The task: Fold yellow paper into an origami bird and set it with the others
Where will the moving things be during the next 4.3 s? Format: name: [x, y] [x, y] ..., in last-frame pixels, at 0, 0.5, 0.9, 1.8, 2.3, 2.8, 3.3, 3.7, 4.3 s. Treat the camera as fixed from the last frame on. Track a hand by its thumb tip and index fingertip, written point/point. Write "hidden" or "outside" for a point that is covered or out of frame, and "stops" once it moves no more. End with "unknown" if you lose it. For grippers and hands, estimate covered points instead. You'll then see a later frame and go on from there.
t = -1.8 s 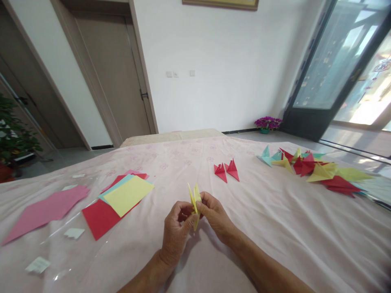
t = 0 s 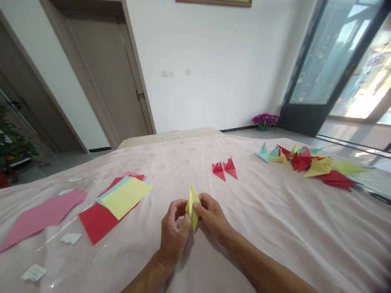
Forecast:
left hand: [189, 211]/[188, 205] [191, 209]/[188, 210] [188, 207]/[184, 210] [193, 214]/[189, 214] [188, 209]/[188, 210] [186, 208]/[185, 206] [191, 204]/[189, 204] [189, 204]/[189, 206] [188, 202]/[189, 204]
right hand: [192, 203]/[197, 207] [189, 208]/[195, 210] [188, 211]/[191, 209] [193, 211]/[191, 207] [194, 209]/[196, 209] [191, 209]/[192, 207] [193, 206]/[198, 204] [203, 202]/[198, 195] [204, 199]/[199, 202]

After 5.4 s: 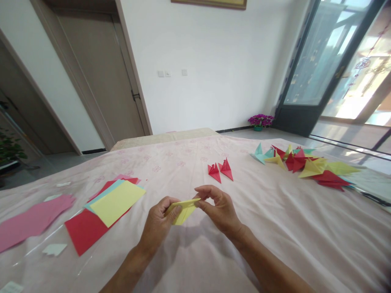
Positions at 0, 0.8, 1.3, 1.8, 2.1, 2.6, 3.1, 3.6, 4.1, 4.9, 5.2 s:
yellow origami paper: [185, 210] [186, 210] [185, 212] [187, 212] [186, 211] [187, 211] [189, 213] [189, 214] [193, 216] [179, 211] [181, 210]
left hand: [181, 206]/[182, 207] [185, 207]/[185, 212] [186, 208]/[186, 214] [185, 209]/[188, 213] [184, 208]/[188, 212] [183, 208]/[185, 213] [189, 209]/[189, 212] [186, 211]/[189, 214] [188, 214]/[190, 217] [175, 202]/[173, 206] [178, 204]/[175, 208]
right hand: [196, 202]/[196, 192] [194, 205]/[195, 199] [195, 205]/[195, 203] [196, 201]/[197, 201] [196, 200]/[197, 199] [195, 200]/[196, 202] [196, 201]/[200, 207] [195, 203]/[198, 207] [192, 208]/[195, 212] [178, 230]/[185, 211] [184, 228]/[184, 213]

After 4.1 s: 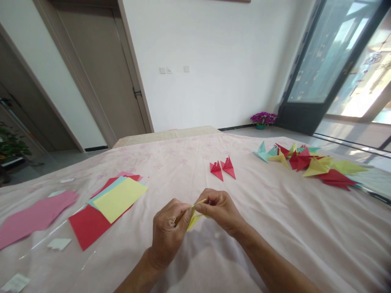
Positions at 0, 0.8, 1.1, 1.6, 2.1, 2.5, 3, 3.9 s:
yellow origami paper: [195, 213] [182, 208] [183, 207] [184, 208] [185, 208] [185, 209] [186, 210] [190, 215]
left hand: [190, 212]/[192, 215] [177, 199]/[175, 204] [180, 201]/[177, 205] [183, 205]/[178, 207] [183, 204]/[173, 205] [184, 204]/[174, 203] [191, 206]/[186, 202] [196, 210]/[197, 210]
right hand: [195, 206]/[197, 209] [181, 227]/[187, 208] [186, 226]/[186, 210] [191, 209]/[188, 212] [191, 208]/[196, 197] [190, 206]/[193, 211] [194, 206]/[197, 202] [195, 206]/[197, 193]

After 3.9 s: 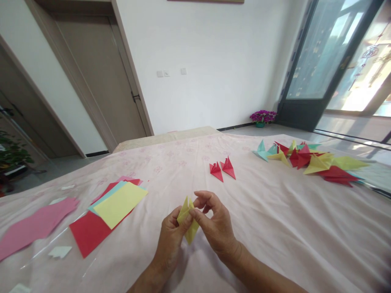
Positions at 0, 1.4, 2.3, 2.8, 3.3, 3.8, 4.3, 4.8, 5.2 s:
yellow origami paper: [189, 218] [189, 223] [191, 225] [193, 228] [185, 220] [183, 223] [185, 220] [187, 217] [188, 219]
left hand: [194, 213]/[196, 213] [194, 210]/[193, 217] [197, 214]/[193, 223] [197, 217]/[193, 227] [188, 211]/[190, 213] [183, 206]/[183, 209] [170, 195]/[182, 195] [186, 208]/[185, 204] [184, 212]/[180, 205]
right hand: [194, 209]/[196, 195] [196, 209]/[194, 212] [196, 207]/[197, 213] [207, 193]/[205, 198] [188, 213]/[191, 208] [188, 218]/[191, 225] [188, 213]/[195, 217] [191, 208]/[195, 214] [196, 213]/[194, 206]

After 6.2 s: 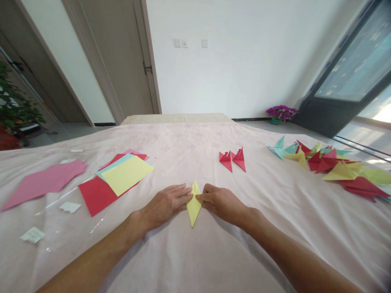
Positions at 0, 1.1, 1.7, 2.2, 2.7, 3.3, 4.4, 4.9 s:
left hand: [187, 207]/[196, 198] [188, 194]/[187, 199] [189, 192]/[185, 195] [190, 192]/[187, 193] [187, 192]/[196, 184] [184, 195]/[196, 183] [188, 192]/[201, 181] [190, 194]/[196, 192]
right hand: [202, 202]/[202, 208] [202, 196]/[205, 201] [202, 195]/[205, 199] [201, 195]/[202, 196] [201, 194]/[198, 190] [200, 198]/[200, 194] [204, 198]/[204, 196] [202, 197]/[199, 199]

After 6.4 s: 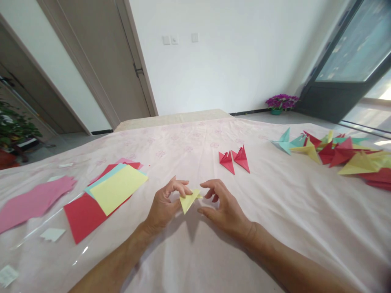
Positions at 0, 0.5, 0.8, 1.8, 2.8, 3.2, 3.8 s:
yellow origami paper: [190, 199] [199, 216] [196, 212] [198, 217] [198, 205] stops
left hand: [189, 197]/[183, 199] [194, 210]/[194, 215] [188, 206]/[194, 208] [192, 217]/[193, 218] [196, 212]/[189, 213] [193, 211]/[189, 214] [191, 205]/[189, 211]
right hand: [204, 208]/[201, 189] [206, 205]/[204, 210] [207, 201]/[201, 204] [206, 215]/[205, 217] [210, 209]/[211, 215] [210, 212]/[211, 214] [209, 207]/[213, 211]

